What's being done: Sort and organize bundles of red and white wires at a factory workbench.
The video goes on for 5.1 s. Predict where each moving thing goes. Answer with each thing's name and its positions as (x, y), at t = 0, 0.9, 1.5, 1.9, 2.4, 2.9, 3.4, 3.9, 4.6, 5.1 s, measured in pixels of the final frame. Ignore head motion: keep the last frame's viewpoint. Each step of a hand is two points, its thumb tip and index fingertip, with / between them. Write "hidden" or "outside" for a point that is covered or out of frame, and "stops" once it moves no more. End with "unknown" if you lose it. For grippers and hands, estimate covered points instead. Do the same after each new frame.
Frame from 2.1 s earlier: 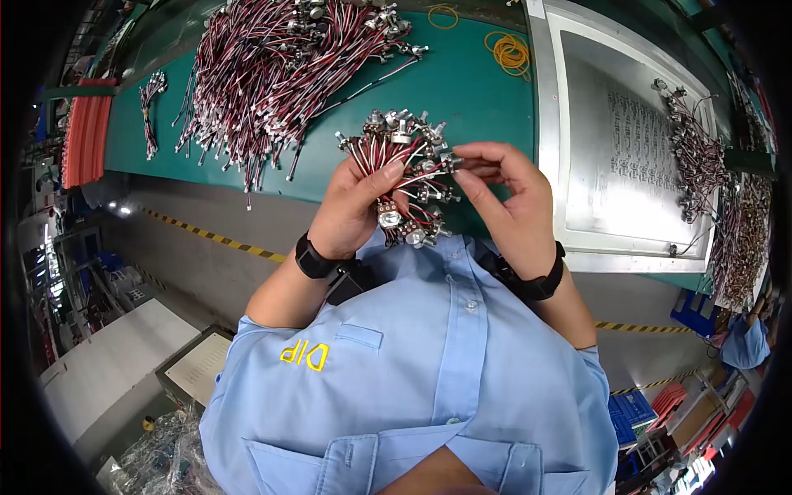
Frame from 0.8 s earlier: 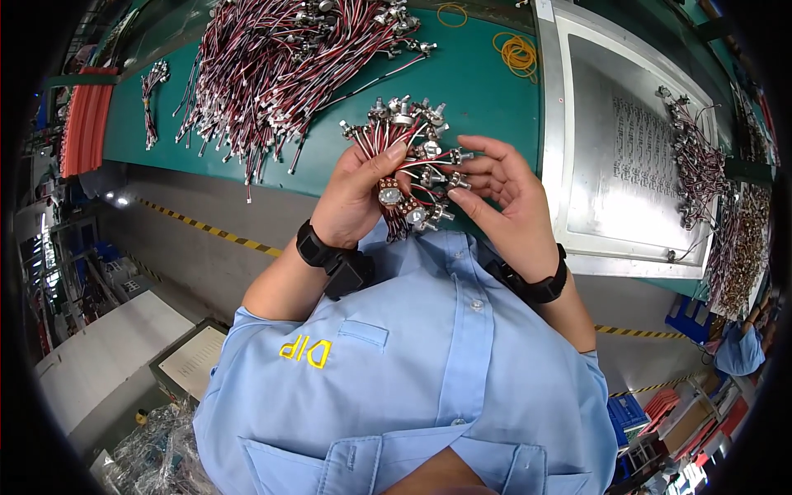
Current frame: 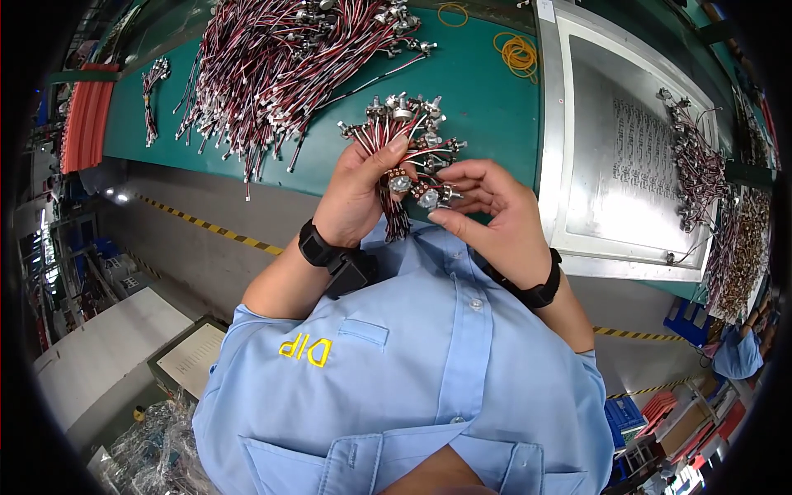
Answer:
small bundle of red and white wires: (398, 158) (410, 157) (398, 148) (388, 145) (390, 140) (371, 153) (167, 88) (168, 72) (155, 75) (153, 95)
single wire with metal potentiometer: (687, 251) (687, 251) (687, 251) (687, 251) (687, 251) (687, 251) (687, 251) (687, 251) (687, 251) (670, 249)
left hand: (395, 141)/(409, 144) (441, 171)/(447, 161) (432, 164)/(437, 152) (411, 138)/(417, 133) (421, 140)/(423, 138) (375, 191)/(384, 159) (173, 92)/(166, 92) (165, 81)/(164, 82) (148, 85)/(143, 73) (291, 156)/(292, 129)
right hand: (439, 215)/(447, 172) (480, 164)/(471, 145) (487, 163)/(482, 143) (453, 204)/(457, 171) (458, 198)/(463, 168) (473, 199)/(474, 173) (457, 204)/(456, 184) (457, 203)/(458, 188) (615, 206)/(618, 194) (693, 246)/(687, 241)

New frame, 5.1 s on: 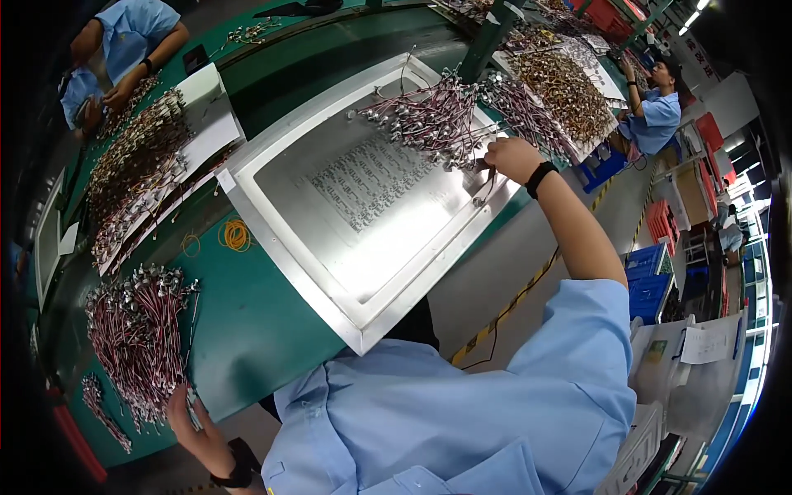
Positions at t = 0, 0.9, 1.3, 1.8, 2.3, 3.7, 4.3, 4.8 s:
large bundle of red and white wires: (431, 118) (414, 119) (428, 89) (340, 185) (340, 253) (343, 248) stops
left hand: (193, 407)/(180, 393) (249, 373)/(242, 362) (250, 350)/(241, 334) (369, 187)/(401, 191) (343, 234)/(355, 238) (348, 219)/(368, 219) (368, 226)/(378, 232) (371, 227)/(382, 221)
right hand: (501, 158)/(493, 161) (436, 94)/(418, 91) (457, 77)/(452, 67) (374, 178)/(376, 164) (510, 155)/(503, 154) (359, 201)/(367, 206) (325, 138)/(310, 137) (324, 125)/(307, 122)

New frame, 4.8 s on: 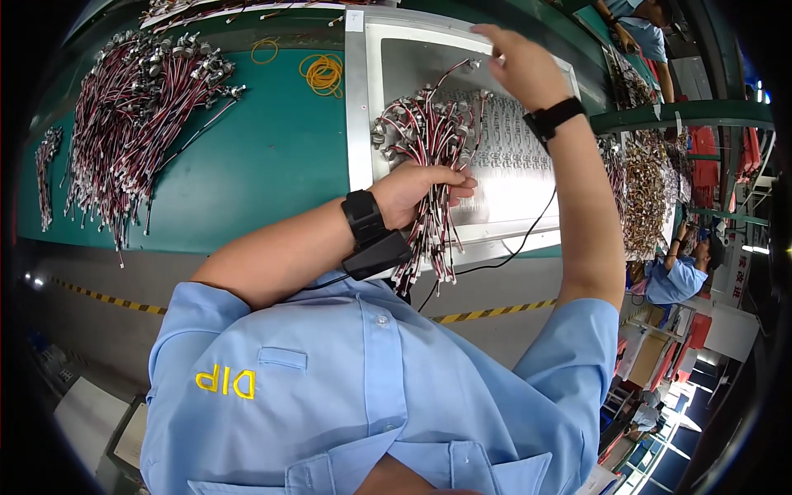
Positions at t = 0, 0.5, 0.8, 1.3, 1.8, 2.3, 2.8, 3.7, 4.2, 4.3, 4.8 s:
large bundle of red and white wires: (432, 167) (433, 167) (430, 165) (433, 171) (433, 163) (442, 177) (458, 182) (478, 212) (458, 185) (434, 166) (407, 144)
left hand: (461, 172)/(470, 175) (457, 147)/(470, 164) (456, 144)/(470, 163) (461, 170)/(468, 176) (458, 154)/(469, 169) (473, 167)/(459, 194) (495, 196)/(485, 212) (511, 272)/(503, 263) (498, 203)/(500, 223) (478, 160)/(487, 187) (435, 109)/(451, 141)
right hand: (493, 57)/(481, 41) (526, 60)/(522, 49) (466, 190)/(454, 181) (501, 111)/(503, 125) (549, 137)/(552, 152) (527, 101)/(501, 102) (540, 115)/(468, 98) (492, 95)/(409, 122) (525, 83)/(457, 100) (550, 78)/(509, 78) (454, 141)/(467, 124)

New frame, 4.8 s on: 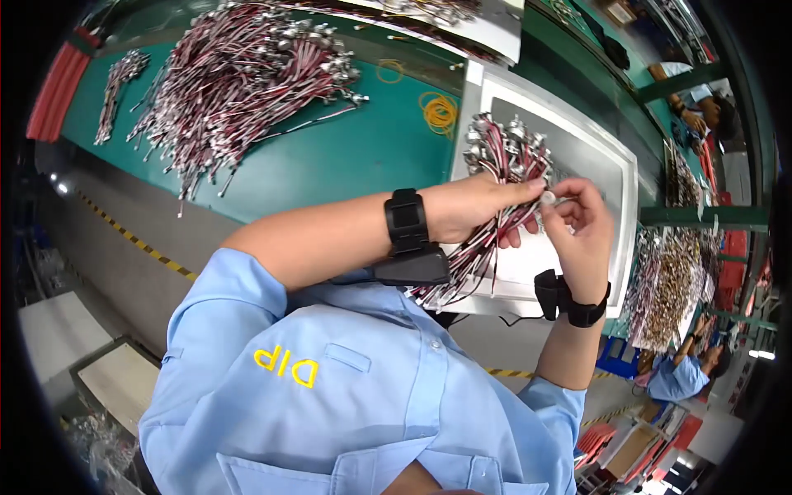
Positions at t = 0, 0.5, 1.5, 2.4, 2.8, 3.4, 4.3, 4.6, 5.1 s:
large bundle of red and white wires: (501, 198) (445, 166) (398, 128) (384, 120) (385, 123) (386, 125) (381, 114) (391, 127) (383, 129)
left hand: (534, 176)/(537, 205) (485, 194)/(487, 192) (425, 126)/(434, 144) (421, 141)/(403, 155) (417, 121)/(421, 144) (418, 133)/(419, 143) (411, 110)/(421, 127) (414, 133)/(421, 158) (417, 132)/(422, 152)
right hand: (539, 205)/(552, 193) (478, 165)/(486, 139) (478, 122)/(477, 109) (463, 144)/(461, 128) (462, 142)/(465, 125) (465, 142)/(465, 131) (457, 180)/(462, 149) (484, 132)/(481, 122) (490, 133)/(473, 126)

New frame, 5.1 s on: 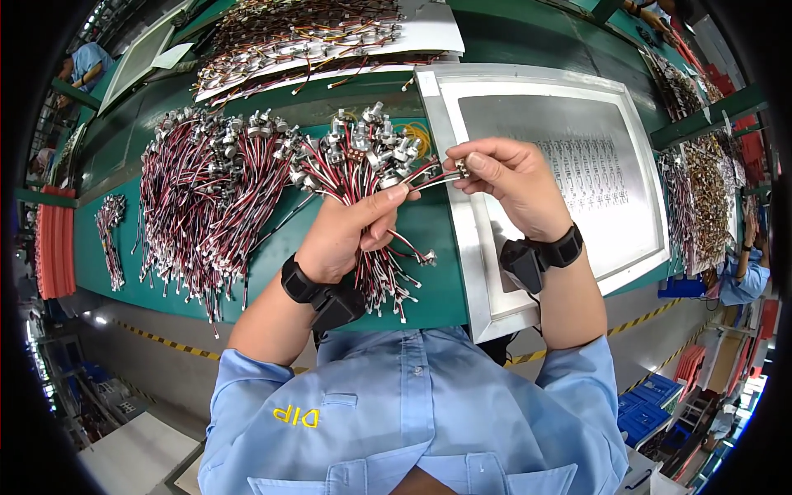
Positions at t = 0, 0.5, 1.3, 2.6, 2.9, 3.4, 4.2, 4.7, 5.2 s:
left hand: (398, 187)/(414, 200) (397, 189)/(409, 201) (386, 180)/(400, 184) (394, 187)/(408, 196) (394, 186)/(409, 193) (385, 180)/(407, 180) (395, 186)/(412, 200) (394, 187)/(407, 197) (405, 197)/(419, 185)
right hand: (473, 155)/(453, 153) (474, 153)/(452, 153) (476, 200)/(465, 147) (475, 159)/(458, 152) (475, 162)/(462, 155) (481, 198)/(469, 165) (461, 175)/(442, 157) (467, 193)/(460, 167) (477, 222)/(468, 196)

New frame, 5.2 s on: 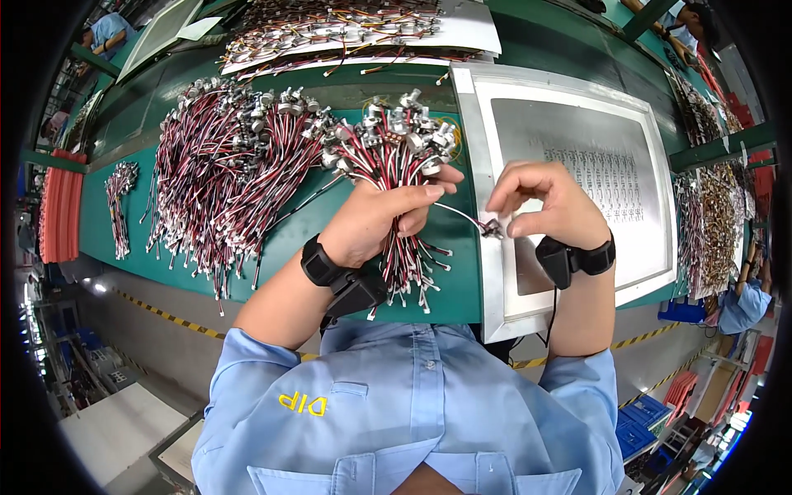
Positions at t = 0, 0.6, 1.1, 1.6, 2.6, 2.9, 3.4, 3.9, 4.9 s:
large bundle of red and white wires: (397, 183) (401, 189) (410, 199) (401, 191) (397, 190) (396, 187) (405, 197) (397, 192) (411, 201)
left hand: (434, 189)/(447, 178) (442, 192)/(459, 184) (449, 206)/(461, 211) (440, 187)/(447, 195) (444, 192)/(448, 187) (442, 190)/(450, 174) (451, 204)/(458, 212) (439, 189)/(447, 197) (452, 204)/(457, 212)
right hand: (502, 220)/(495, 194) (461, 234)/(464, 223) (449, 200)/(462, 187) (486, 174)/(466, 156) (484, 187)/(473, 163) (489, 193)/(480, 166) (481, 184)/(473, 173) (478, 178)/(474, 164) (475, 193)/(467, 173)

